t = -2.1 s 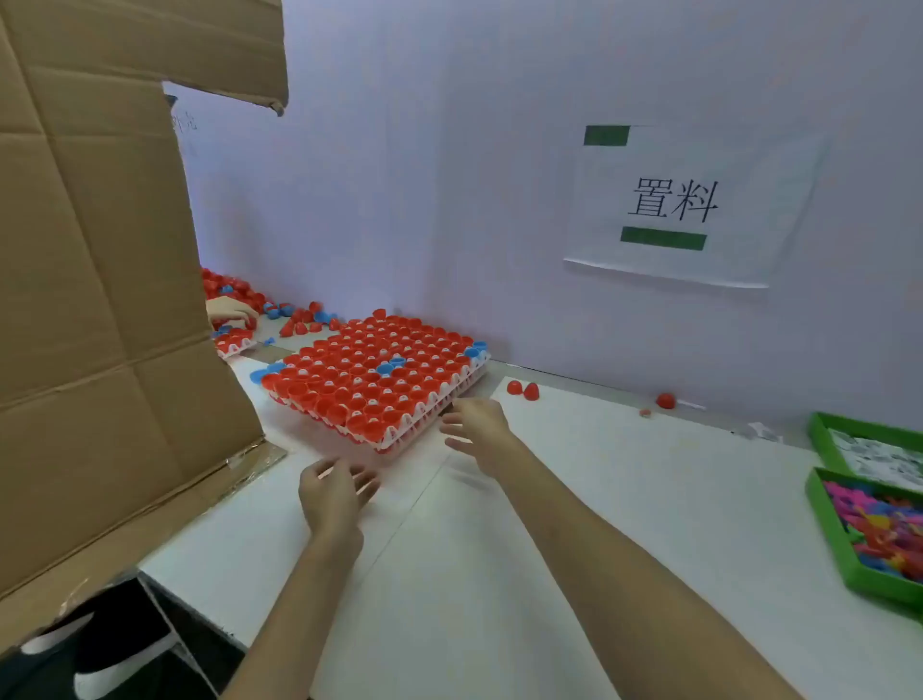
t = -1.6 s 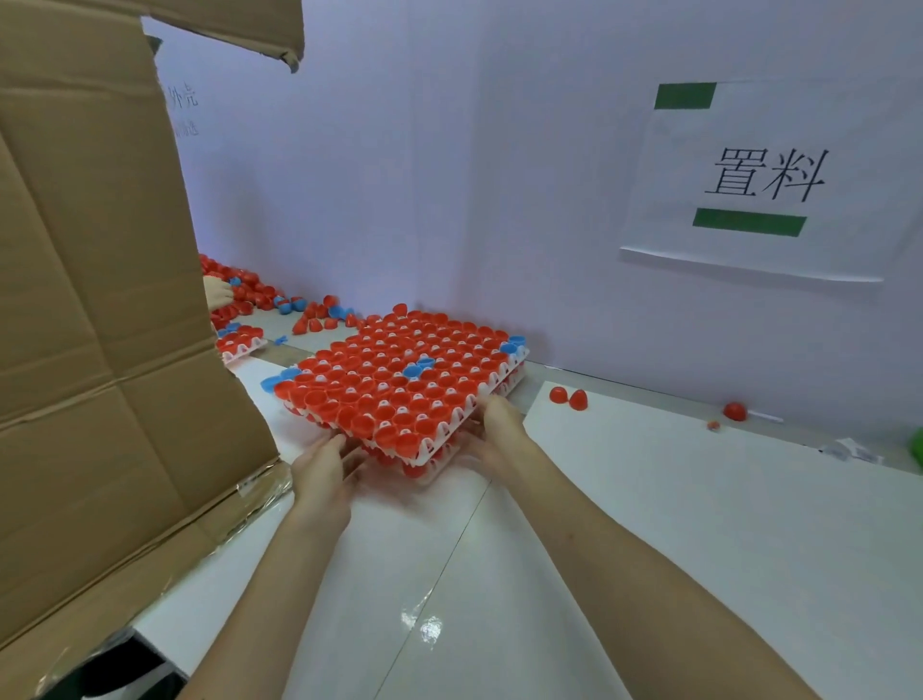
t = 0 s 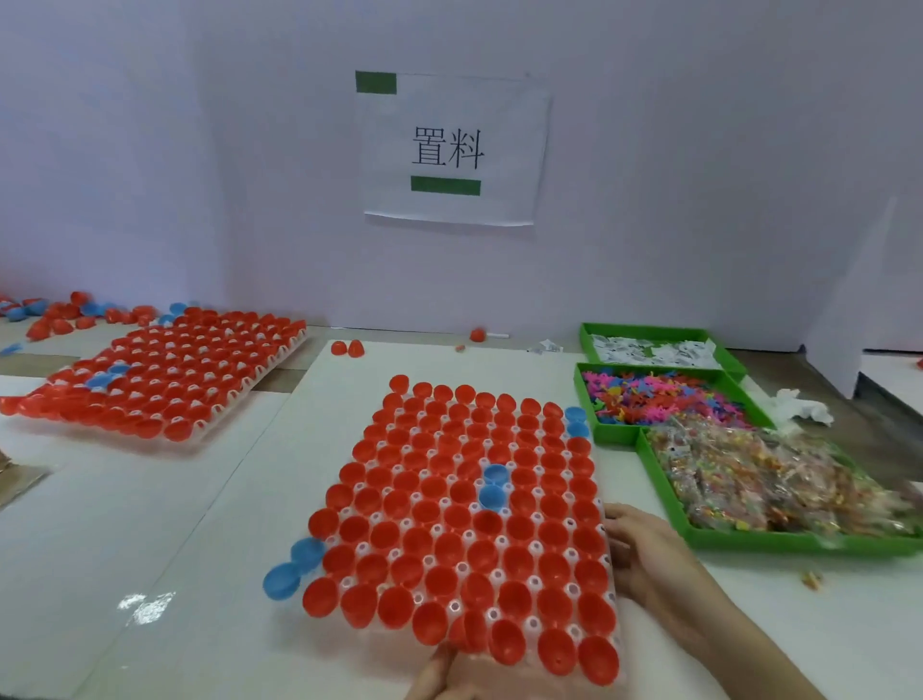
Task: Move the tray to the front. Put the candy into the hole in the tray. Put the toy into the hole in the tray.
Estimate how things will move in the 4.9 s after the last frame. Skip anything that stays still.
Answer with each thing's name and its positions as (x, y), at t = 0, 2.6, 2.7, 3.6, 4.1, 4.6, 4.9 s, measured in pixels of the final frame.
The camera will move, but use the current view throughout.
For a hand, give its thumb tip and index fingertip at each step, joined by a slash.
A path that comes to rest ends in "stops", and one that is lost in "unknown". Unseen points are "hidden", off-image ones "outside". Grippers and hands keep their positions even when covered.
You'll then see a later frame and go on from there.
small white paper strip: hidden hidden hidden hidden (632, 575) (609, 547) (606, 544)

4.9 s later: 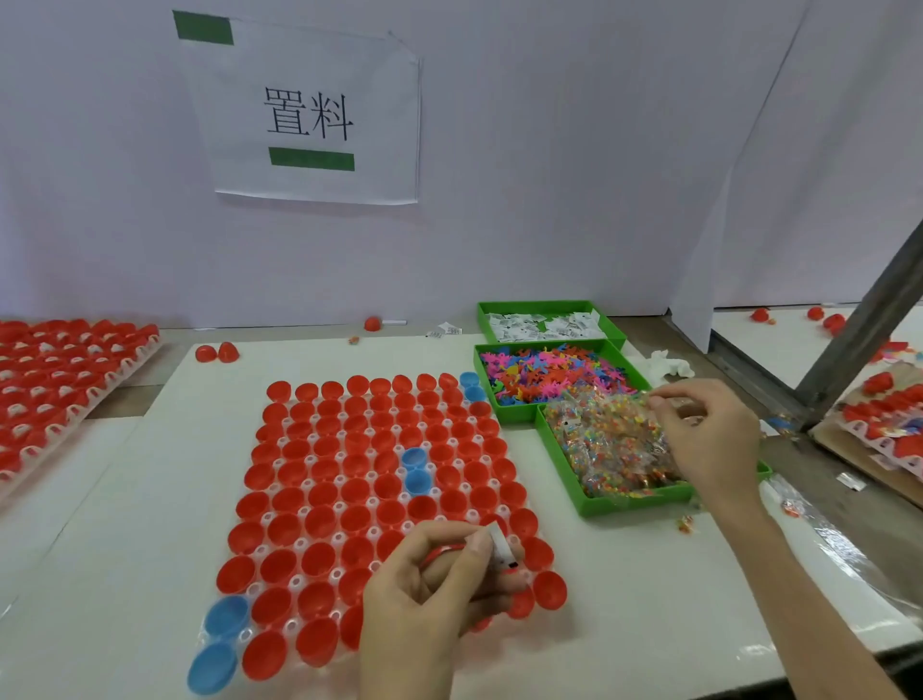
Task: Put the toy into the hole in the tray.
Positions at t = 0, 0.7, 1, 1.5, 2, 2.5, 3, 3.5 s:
small white paper strip: (499, 546) (566, 464) (538, 495) (473, 502) (488, 498) (497, 505) (501, 513) (554, 551)
clear packet of colorful candy: (646, 404) (574, 453) (518, 485) (478, 497) (498, 497) (512, 500) (500, 515) (554, 553)
small pink plastic toy: hidden hidden hidden hidden (515, 407) (510, 484) (504, 496) (555, 539)
left hand: (485, 544)/(491, 544) (584, 456)/(596, 449) (525, 502)/(537, 482) (488, 519)/(481, 499) (522, 526)/(493, 476) (537, 531)/(500, 488) (511, 534)/(496, 490) outside/(638, 641)
right hand: (654, 398)/(651, 394) (581, 453)/(581, 440) (571, 360)/(563, 358) (540, 371)/(536, 369) (512, 415)/(512, 398) (516, 473)/(501, 469) (502, 511)/(496, 478) (551, 546)/(540, 527)

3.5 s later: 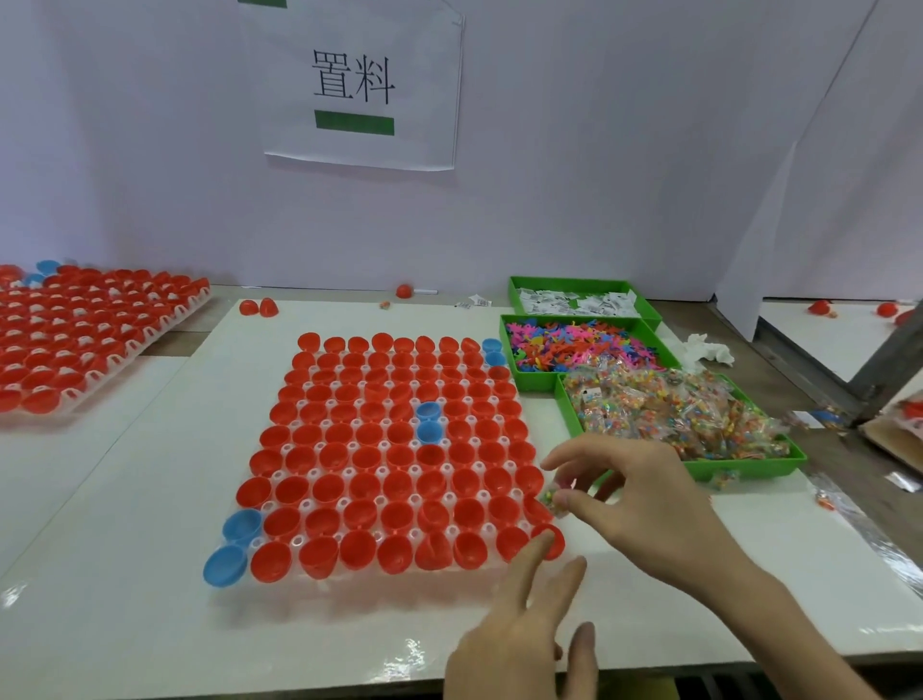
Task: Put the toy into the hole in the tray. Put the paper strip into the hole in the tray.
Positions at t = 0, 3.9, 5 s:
small pink plastic toy: (555, 486) hidden (537, 488)
small white paper strip: hidden (569, 281) (518, 468)
left hand: (622, 661)/(629, 590) (441, 396)/(449, 371) (511, 473)/(511, 435)
right hand: (551, 495)/(540, 472) (562, 285)/(560, 276) (626, 423)/(626, 411)

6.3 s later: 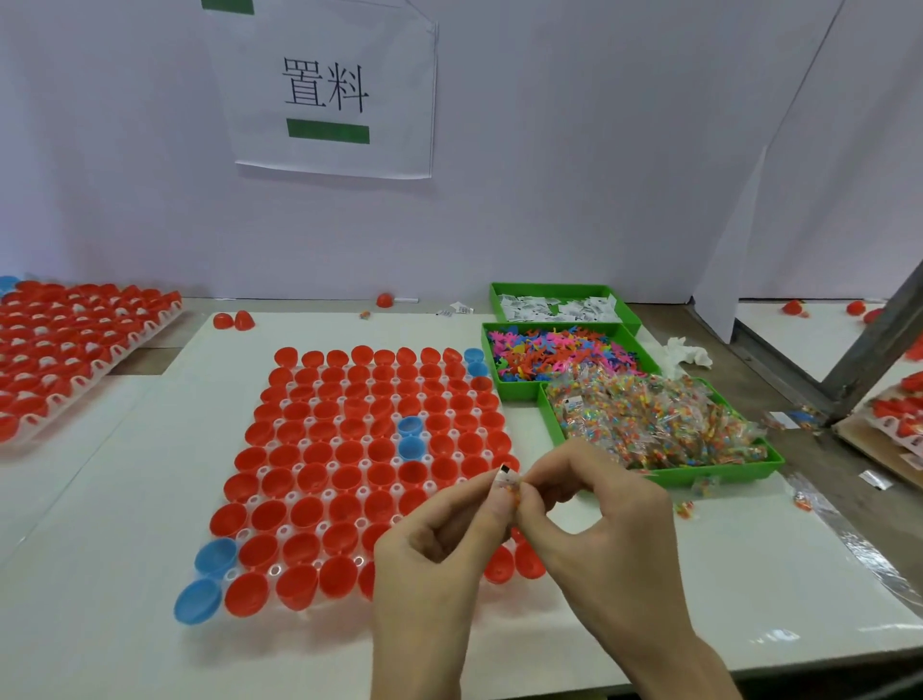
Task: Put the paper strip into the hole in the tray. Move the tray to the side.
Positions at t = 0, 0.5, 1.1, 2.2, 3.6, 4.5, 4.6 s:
small white paper strip: (505, 478) (490, 480) (484, 522) (481, 522) hidden hidden hidden
clear packet of colorful candy: (513, 495) (490, 484) (487, 527) (484, 526) hidden hidden hidden
left hand: (510, 501)/(510, 464) (488, 504)/(488, 473) (511, 542)/(475, 436) (507, 536)/(479, 439) unknown
right hand: (517, 489)/(527, 497) (492, 484)/(487, 472) (487, 520)/(476, 517) (465, 514)/(484, 508) unknown

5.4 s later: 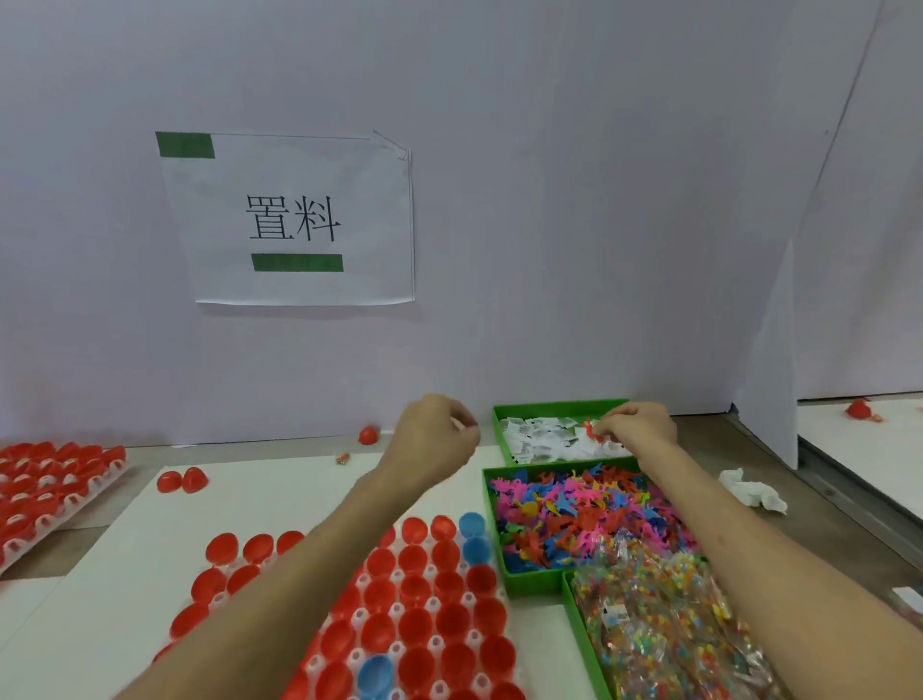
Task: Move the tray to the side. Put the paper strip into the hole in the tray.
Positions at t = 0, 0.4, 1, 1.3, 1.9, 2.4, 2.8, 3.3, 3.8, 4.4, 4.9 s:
green tray of white paper strips: (571, 436) (569, 434) (448, 395) (134, 527) outside outside stops
small orange-red plastic toy: (593, 432) (623, 431) (506, 381) (237, 462) outside outside outside outside outside outside outside
left hand: (469, 424)/(478, 429) (500, 444)/(496, 436) (340, 408)/(343, 415) outside outside outside outside outside outside outside outside
right hand: (593, 433)/(597, 427) (625, 437)/(628, 428) (505, 386)/(515, 372) (248, 473)/(254, 457) outside outside outside outside outside outside outside

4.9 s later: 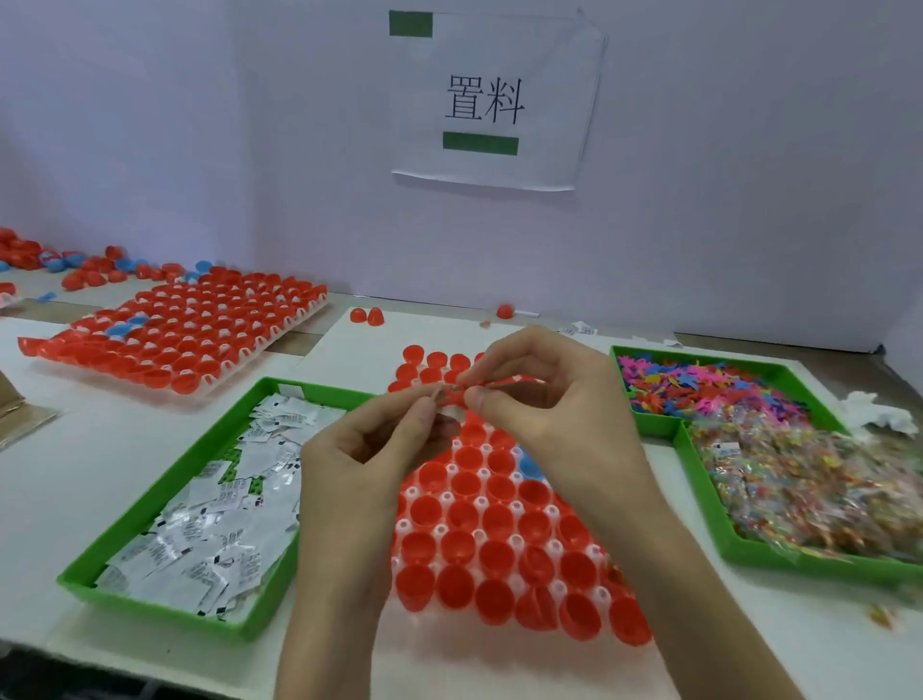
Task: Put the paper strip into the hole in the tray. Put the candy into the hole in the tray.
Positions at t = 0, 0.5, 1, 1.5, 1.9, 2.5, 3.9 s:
small orange-red plastic toy: (453, 397) (569, 423) (559, 458) (582, 465) (606, 471) (602, 457) (578, 570)
small white paper strip: (448, 408) (568, 428) (559, 455) (575, 465) (597, 471) (609, 459) (577, 573)
clear packet of colorful candy: hidden hidden hidden (786, 490) (780, 455) (604, 453) (580, 575)
left hand: (433, 409)/(435, 383) (577, 442)/(553, 405) (562, 452)/(543, 423) (572, 481)/(565, 436) (597, 488)/(597, 446) (610, 482)/(598, 444) (592, 596)/(592, 461)
right hand: (463, 391)/(472, 374) (581, 427)/(582, 411) (751, 508)/(760, 483) (799, 496)/(796, 481) (792, 467)/(805, 447) (616, 476)/(623, 452) (585, 560)/(571, 557)

